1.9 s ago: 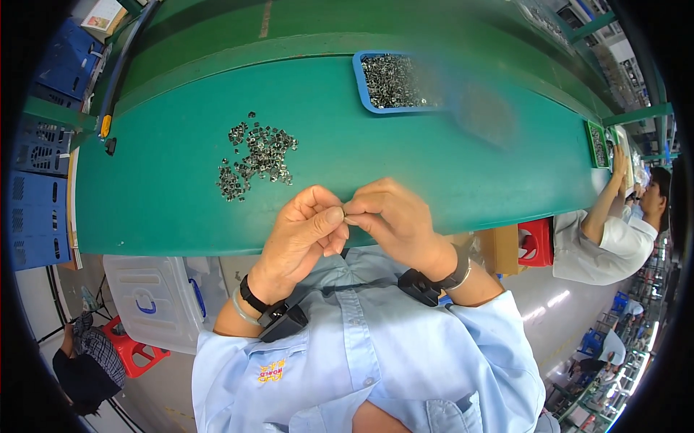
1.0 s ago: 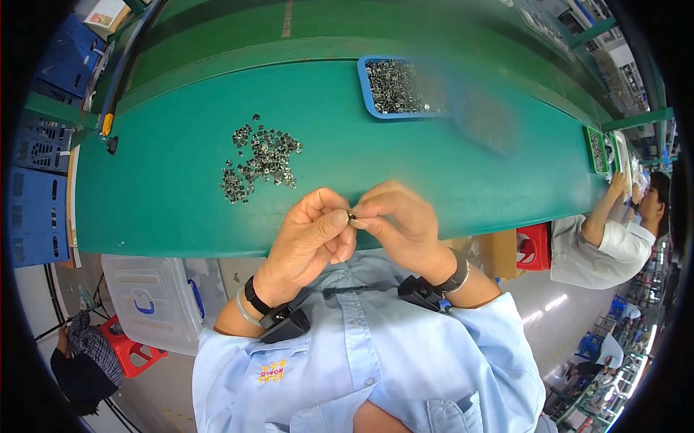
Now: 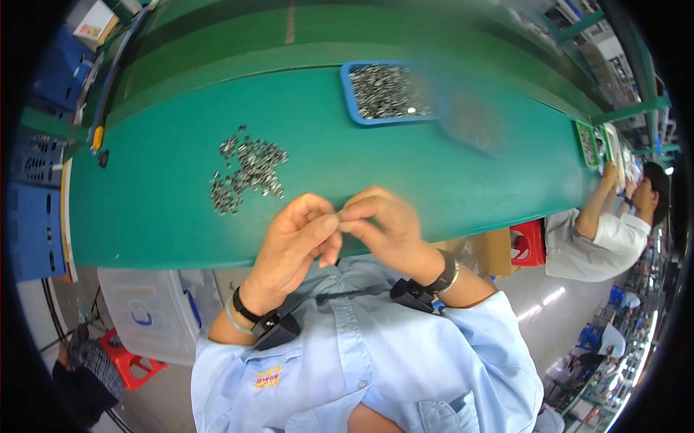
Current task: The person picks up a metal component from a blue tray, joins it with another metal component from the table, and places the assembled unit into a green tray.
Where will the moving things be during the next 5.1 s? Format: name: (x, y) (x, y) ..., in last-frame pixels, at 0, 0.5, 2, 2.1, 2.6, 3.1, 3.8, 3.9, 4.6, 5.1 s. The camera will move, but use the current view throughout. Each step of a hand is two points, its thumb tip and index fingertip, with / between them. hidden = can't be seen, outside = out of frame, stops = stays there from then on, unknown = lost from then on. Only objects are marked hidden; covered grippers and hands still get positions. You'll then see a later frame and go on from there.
small black metal component: hidden hidden (325, 205) (326, 206) (325, 216) (326, 213) (329, 223) (329, 224) (332, 221) (335, 219)
left hand: (324, 216)/(331, 221) (314, 223)/(324, 223) (313, 200)/(324, 204) (314, 201)/(324, 205) (313, 210)/(321, 218) (315, 208)/(321, 215) (313, 216)/(323, 220) (313, 216)/(325, 220) (316, 214)/(326, 218) (322, 214)/(329, 219)
right hand: (339, 225)/(344, 217) (394, 100)/(392, 91) (332, 210)/(332, 198) (333, 211)/(333, 198) (332, 222)/(332, 210) (337, 217)/(336, 209) (333, 229)/(336, 221) (334, 229)/(337, 223) (340, 225)/(341, 218) (341, 225)/(344, 217)

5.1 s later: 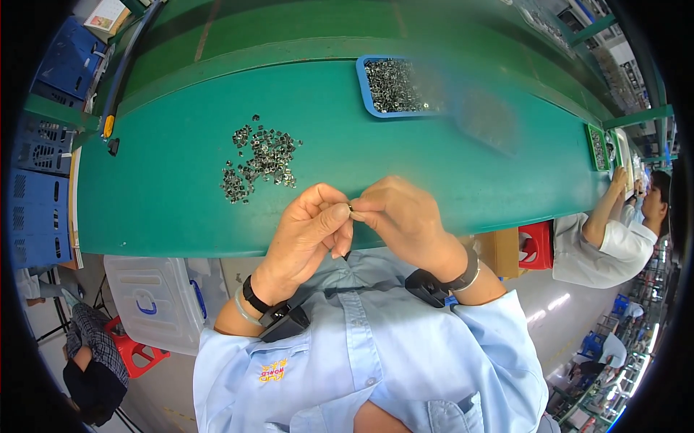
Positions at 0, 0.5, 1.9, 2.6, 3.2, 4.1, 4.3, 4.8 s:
small black metal component: hidden hidden (321, 182) (341, 197) (342, 202) (346, 209) stops
left hand: (339, 203)/(345, 208) (339, 195)/(345, 204) (309, 185)/(326, 185) (329, 192)/(343, 197) (331, 196)/(339, 203) stops
right hand: (356, 215)/(360, 207) (359, 212)/(358, 203) (331, 185)/(328, 173) (352, 204)/(352, 194) (349, 211)/(352, 202) (352, 217)/(355, 207) (350, 217)/(354, 209) (352, 211)/(354, 203)

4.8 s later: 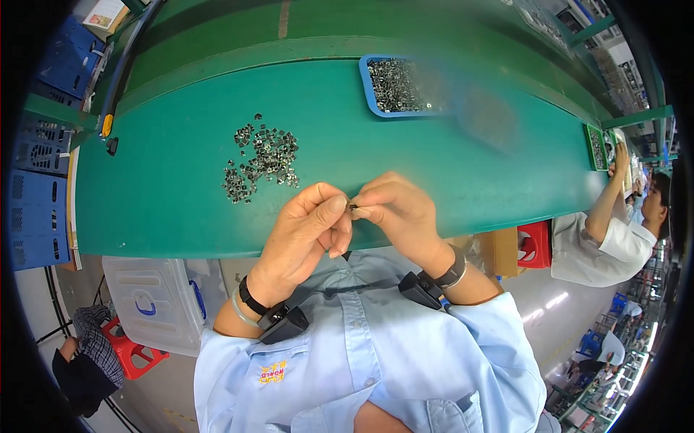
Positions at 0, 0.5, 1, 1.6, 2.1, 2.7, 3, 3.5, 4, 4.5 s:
small black metal component: hidden hidden hidden hidden hidden hidden hidden (352, 160) (332, 189) (343, 195)
left hand: (337, 198)/(343, 208) (333, 190)/(340, 195) (327, 198)/(336, 202) (325, 199)/(337, 199) (312, 190)/(331, 169) (313, 199)/(334, 181) (310, 200)/(330, 188) (311, 197)/(327, 191) (319, 185)/(333, 188) (331, 192)/(345, 197)
right hand: (356, 211)/(358, 203) (406, 148)/(410, 142) (367, 106)/(362, 98) (305, 130)/(287, 129) (320, 132)/(302, 132) (365, 160)/(344, 154) (380, 164)/(371, 154) (359, 170)/(357, 157) (343, 197)/(337, 183) (353, 199)/(352, 187)

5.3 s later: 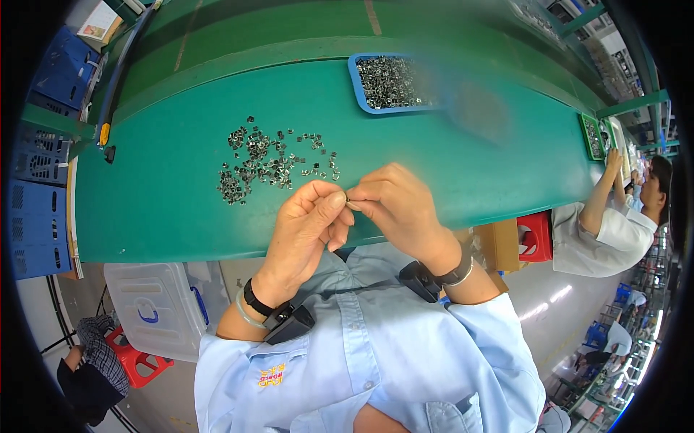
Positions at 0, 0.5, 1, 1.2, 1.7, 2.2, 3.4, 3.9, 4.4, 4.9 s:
right hand: (355, 205)/(358, 195) (355, 203)/(357, 194) (359, 213)/(365, 201) (358, 215)/(363, 204) (359, 206)/(363, 200) (408, 106)/(410, 100) (356, 194)/(349, 179) (353, 200)/(355, 187) stops

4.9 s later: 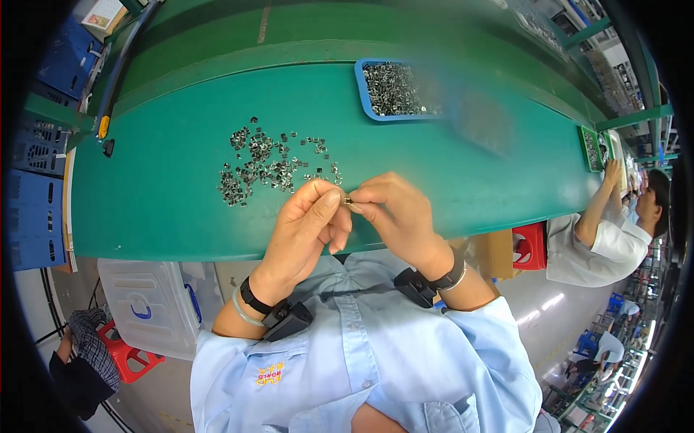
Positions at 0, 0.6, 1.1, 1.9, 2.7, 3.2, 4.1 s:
small black metal component: hidden hidden hidden hidden (342, 180) (346, 193) (346, 197)
left hand: (336, 193)/(342, 202) (337, 202)/(344, 209) (337, 195)/(342, 211) (310, 185)/(321, 189) (316, 191)/(325, 190) (336, 193)/(346, 194) (336, 193)/(345, 197)
right hand: (354, 207)/(357, 199) (353, 216)/(358, 210) (356, 216)/(360, 210) (411, 104)/(414, 98) (350, 188)/(347, 177) (350, 197)/(334, 179) (355, 206)/(355, 193)

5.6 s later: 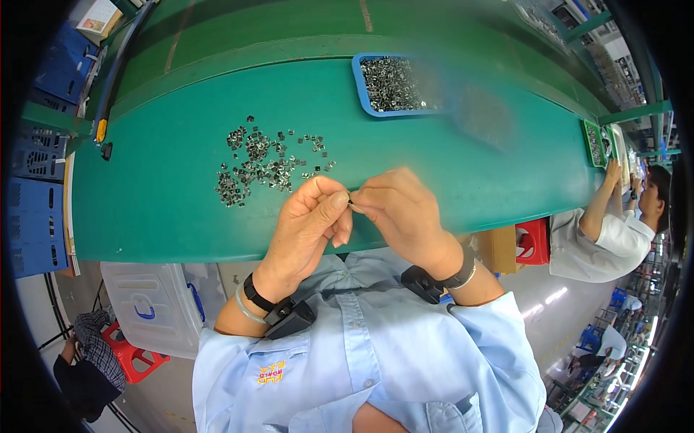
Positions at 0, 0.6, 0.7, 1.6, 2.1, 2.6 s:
small black metal component: (350, 200) (356, 208) (357, 214) (362, 208) hidden hidden
left hand: (338, 191)/(345, 198) (339, 200)/(354, 204) (339, 204)/(355, 207) (344, 193)/(354, 207) (326, 189)/(339, 194) (291, 185)/(302, 183)
right hand: (360, 208)/(361, 199) (361, 216)/(367, 205) (362, 220)/(367, 209) (363, 215)/(368, 206) (386, 161)/(389, 158) (352, 159)/(344, 147)

